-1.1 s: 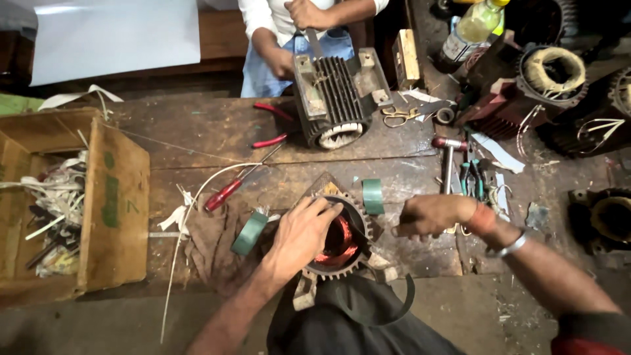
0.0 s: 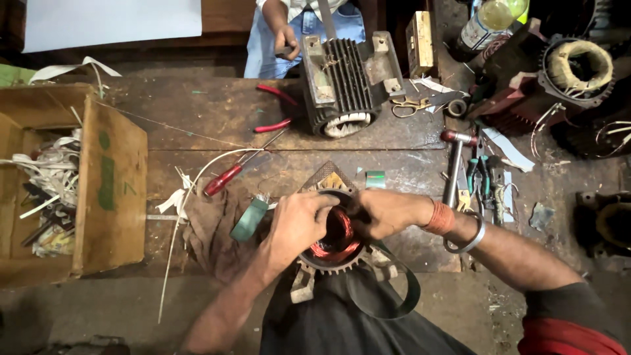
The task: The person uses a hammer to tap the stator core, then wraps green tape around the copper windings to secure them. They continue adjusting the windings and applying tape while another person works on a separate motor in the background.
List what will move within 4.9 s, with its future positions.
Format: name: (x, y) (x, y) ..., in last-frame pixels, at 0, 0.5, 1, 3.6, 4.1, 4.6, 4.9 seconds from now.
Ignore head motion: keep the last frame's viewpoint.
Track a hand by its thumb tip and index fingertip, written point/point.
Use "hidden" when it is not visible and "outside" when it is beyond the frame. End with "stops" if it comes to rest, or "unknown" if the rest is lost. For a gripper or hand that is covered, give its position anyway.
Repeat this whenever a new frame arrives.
long green insulation strip: (406, 301) (417, 306) (428, 294) (425, 261) (427, 268) (425, 253) (422, 251)
right hand: (363, 232)/(358, 227) (366, 235)/(353, 226) (373, 233)/(366, 232) (360, 219)/(350, 207) (357, 221)/(351, 209) (357, 213)/(345, 199) (353, 209)/(344, 202)

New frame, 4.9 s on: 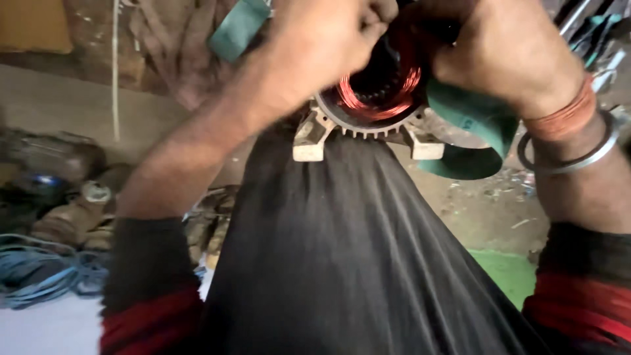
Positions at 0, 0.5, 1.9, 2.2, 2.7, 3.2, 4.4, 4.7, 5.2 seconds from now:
long green insulation strip: (478, 128) (504, 111) (532, 90) (576, 114) (565, 244) stops
left hand: (385, 20)/(390, 10) (334, 95)/(321, 55) (354, 52)/(316, 32) (345, 53)/(312, 41) (343, 54)/outside (341, 20)/outside (356, 13)/(355, 7) (346, 21)/(347, 3) (345, 39)/(346, 4)
right hand: (421, 37)/(411, 21) (388, 40)/(376, 18) (391, 30)/(359, 20) (390, 34)/(358, 16) (386, 50)/(368, 20) (383, 40)/(372, 19) (385, 35)/(382, 5) (381, 34)/(377, 2) (403, 110)/(416, 15)

